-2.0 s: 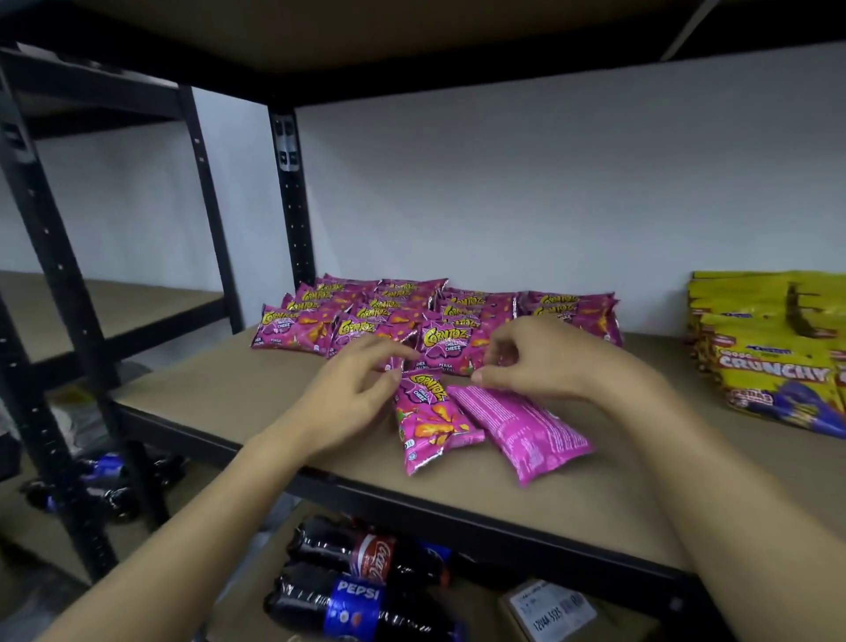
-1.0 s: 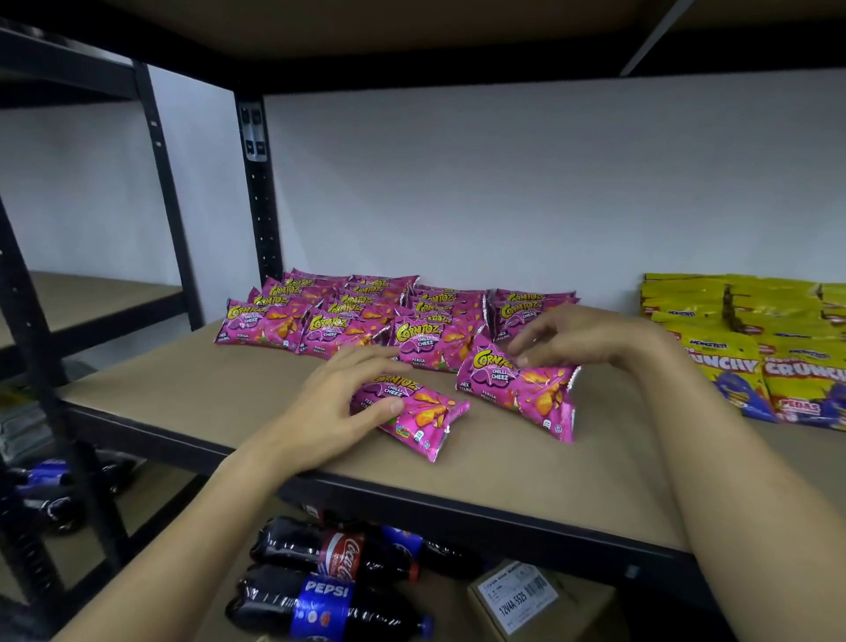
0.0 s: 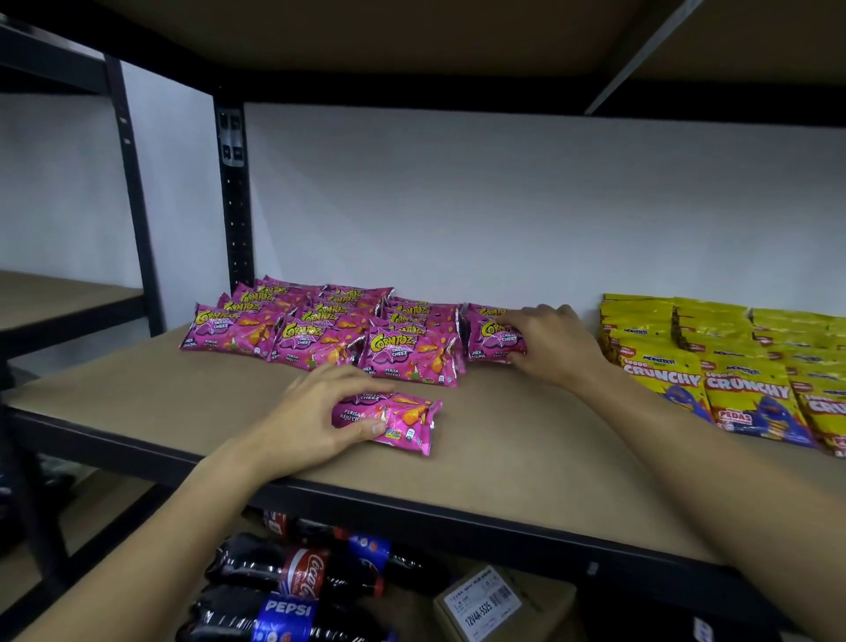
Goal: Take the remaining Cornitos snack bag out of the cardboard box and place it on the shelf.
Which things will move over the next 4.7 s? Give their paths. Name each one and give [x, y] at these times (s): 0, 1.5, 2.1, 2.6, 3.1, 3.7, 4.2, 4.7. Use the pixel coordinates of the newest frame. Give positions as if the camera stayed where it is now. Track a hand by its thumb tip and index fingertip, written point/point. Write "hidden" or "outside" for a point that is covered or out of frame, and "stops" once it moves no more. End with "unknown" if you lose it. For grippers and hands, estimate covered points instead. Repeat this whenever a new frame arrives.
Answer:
pink Corntoz snack bag: [389, 418] [390, 415] [530, 351] [518, 354] [518, 353] [521, 356] [494, 355] [494, 355]
left hand: [386, 420]/[396, 381] [392, 435]/[412, 386] [543, 367]/[543, 324] [518, 364]/[522, 323] [511, 362]/[517, 322] [509, 356]/[514, 318] [369, 400]/[376, 393] outside
right hand: [511, 352]/[497, 318] [506, 340]/[503, 328] [590, 298]/[580, 295] [551, 335]/[545, 327] [546, 351]/[546, 331] [561, 329]/[552, 319] [448, 363]/[438, 354] outside

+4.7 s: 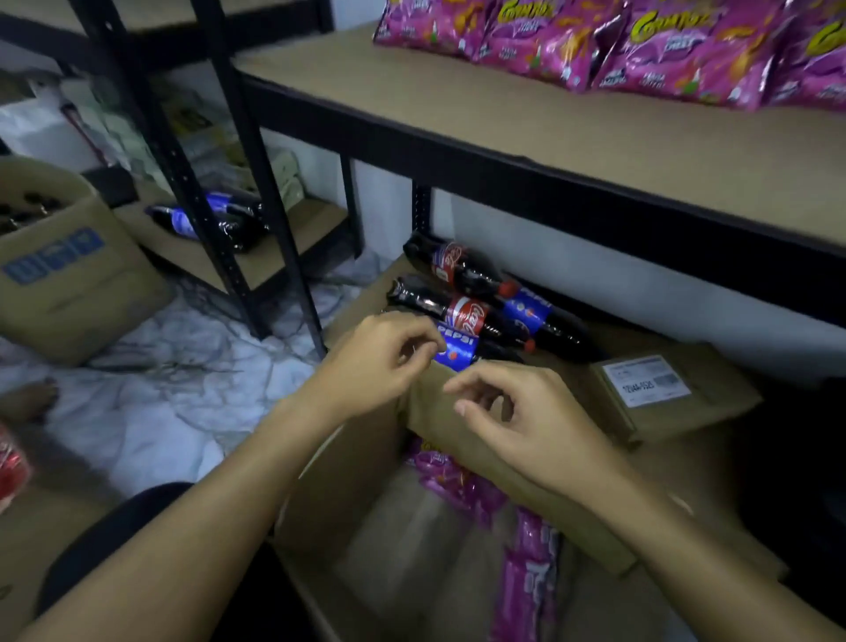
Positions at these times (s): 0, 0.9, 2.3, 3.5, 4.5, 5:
pink Corntoz snack bag: [524, 596] [524, 596] [544, 619] [601, 126] [778, 69] [731, 91]
pink Corntoz snack bag: hidden outside outside [390, 166] [567, 93] [588, 106]
left hand: [434, 345]/[443, 350] [412, 543]/[414, 516] outside [358, 121]/[353, 120] [540, 13]/[589, 24] [602, 85]/[629, 38]
right hand: [458, 408]/[445, 398] [509, 583]/[496, 570] [520, 597]/[550, 593] [582, 58]/[576, 107] outside/[746, 23] [736, 105]/[705, 50]

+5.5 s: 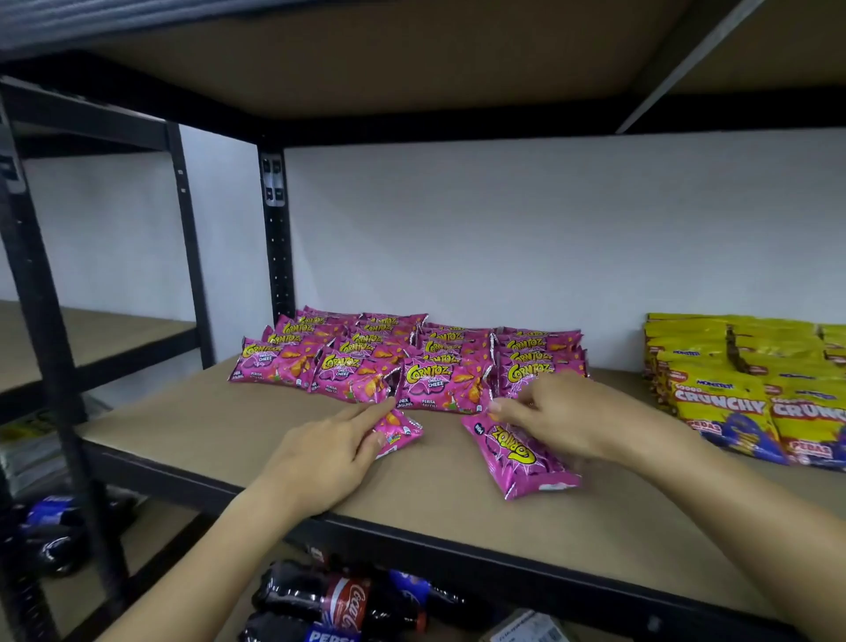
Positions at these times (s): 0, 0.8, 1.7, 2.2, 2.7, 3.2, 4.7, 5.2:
pink Corntoz snack bag: [521, 454] [505, 451] [542, 396] [537, 398] [541, 392] [537, 393] [550, 392] [544, 393]
pink Corntoz snack bag: [387, 433] [381, 432] [382, 433] [381, 433] [381, 431] [378, 428] [454, 386] [452, 394]
left hand: [385, 423]/[399, 385] [382, 421]/[395, 382] [381, 424]/[395, 384] [380, 424]/[395, 383] [381, 423]/[393, 382] [389, 432]/[382, 382] [450, 405]/[470, 358] [458, 415]/[472, 362]
right hand: [490, 404]/[539, 429] [517, 468]/[476, 426] [547, 422]/[535, 372] [544, 414]/[529, 376] [537, 394]/[530, 371] [532, 403]/[534, 366] [572, 402]/[567, 377] [560, 406]/[557, 371]

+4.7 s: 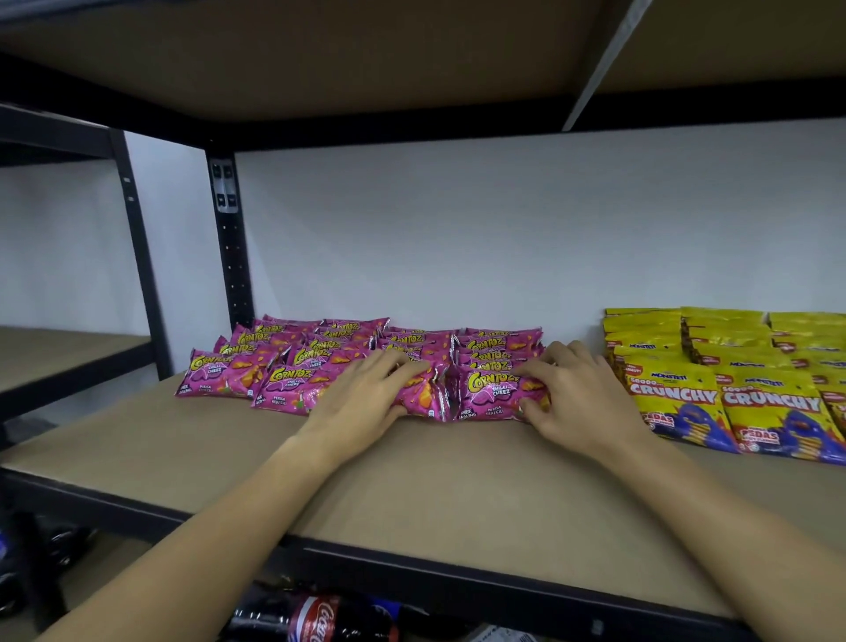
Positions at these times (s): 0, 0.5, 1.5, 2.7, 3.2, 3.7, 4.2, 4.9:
pink Corntoz snack bag: [407, 390] [405, 398] [392, 400] stops
left hand: [406, 410]/[424, 361] [412, 420]/[425, 364] [356, 415]/[360, 373] outside outside outside outside outside
right hand: [526, 401]/[522, 376] [514, 405]/[512, 370] [438, 416]/[436, 384] outside outside outside outside outside

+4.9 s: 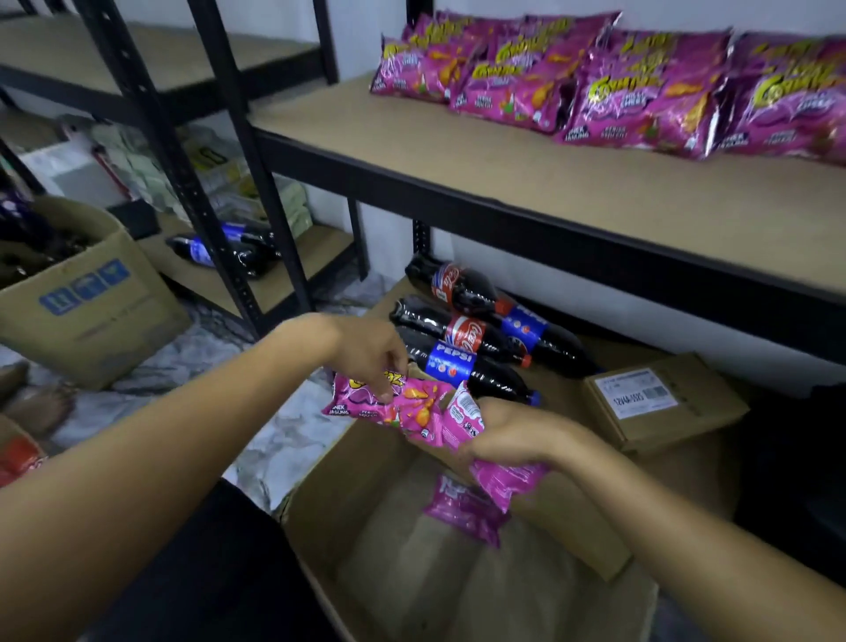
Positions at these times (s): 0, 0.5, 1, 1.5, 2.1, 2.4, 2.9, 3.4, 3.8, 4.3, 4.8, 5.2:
pink Corntoz snack bag: [386, 401] [336, 186] [377, 65] [383, 116] [401, 63] [417, 75] [415, 83] [421, 82] [418, 79] [397, 69] stops
pink Corntoz snack bag: [486, 450] [458, 242] [511, 64] [496, 127] [492, 75] [496, 78] [499, 85] [499, 83] [496, 79] [501, 87] stops
left hand: [390, 397]/[400, 375] [332, 184]/[357, 160] [372, 56]/[379, 22] [382, 109]/[399, 87] [386, 67]/[395, 22] [401, 84]/[409, 36] [414, 82]/[416, 27] [413, 88]/[415, 36] [413, 82]/[414, 21] [400, 69]/[406, 51] [417, 393]/[423, 386] [448, 503]/[446, 489]
right hand: [452, 460]/[453, 440] [430, 207]/[446, 227] [488, 53]/[503, 51] [490, 119]/[495, 98] [502, 85]/[493, 48] [510, 102]/[508, 67] [502, 113]/[511, 78] [506, 107]/[504, 73] [493, 97]/[503, 63] [436, 128]/[437, 91] [442, 431]/[435, 407] [484, 542]/[489, 523]

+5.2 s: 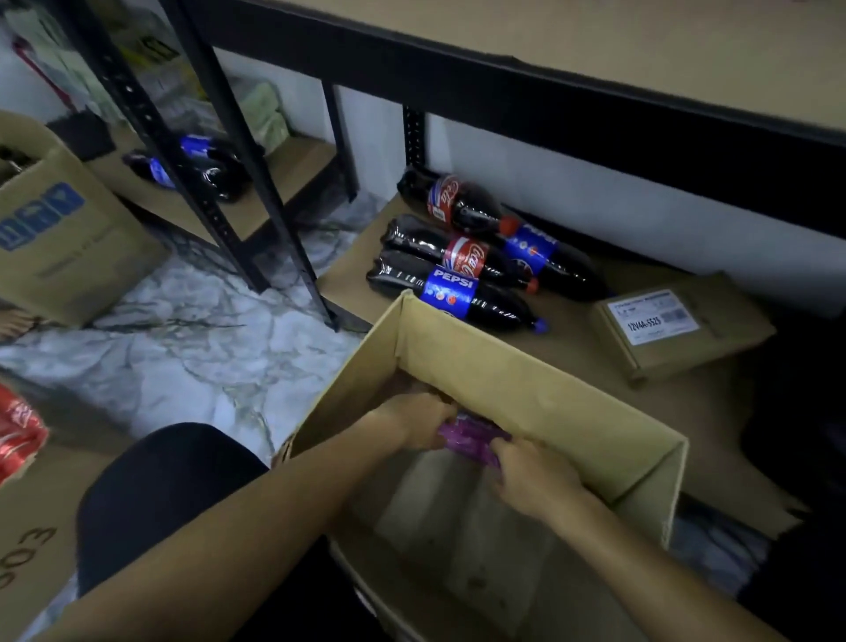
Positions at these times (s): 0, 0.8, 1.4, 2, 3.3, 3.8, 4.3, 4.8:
pink Corntoz snack bag: [472, 438] [477, 451] [449, 481] [447, 397] outside outside outside outside
left hand: [449, 438]/[447, 424] [450, 450]/[463, 428] [419, 451]/[432, 453] [423, 367]/[430, 356] outside outside outside outside
right hand: [486, 476]/[492, 457] [498, 509]/[499, 485] [471, 497]/[476, 469] [469, 397]/[486, 389] outside outside outside outside

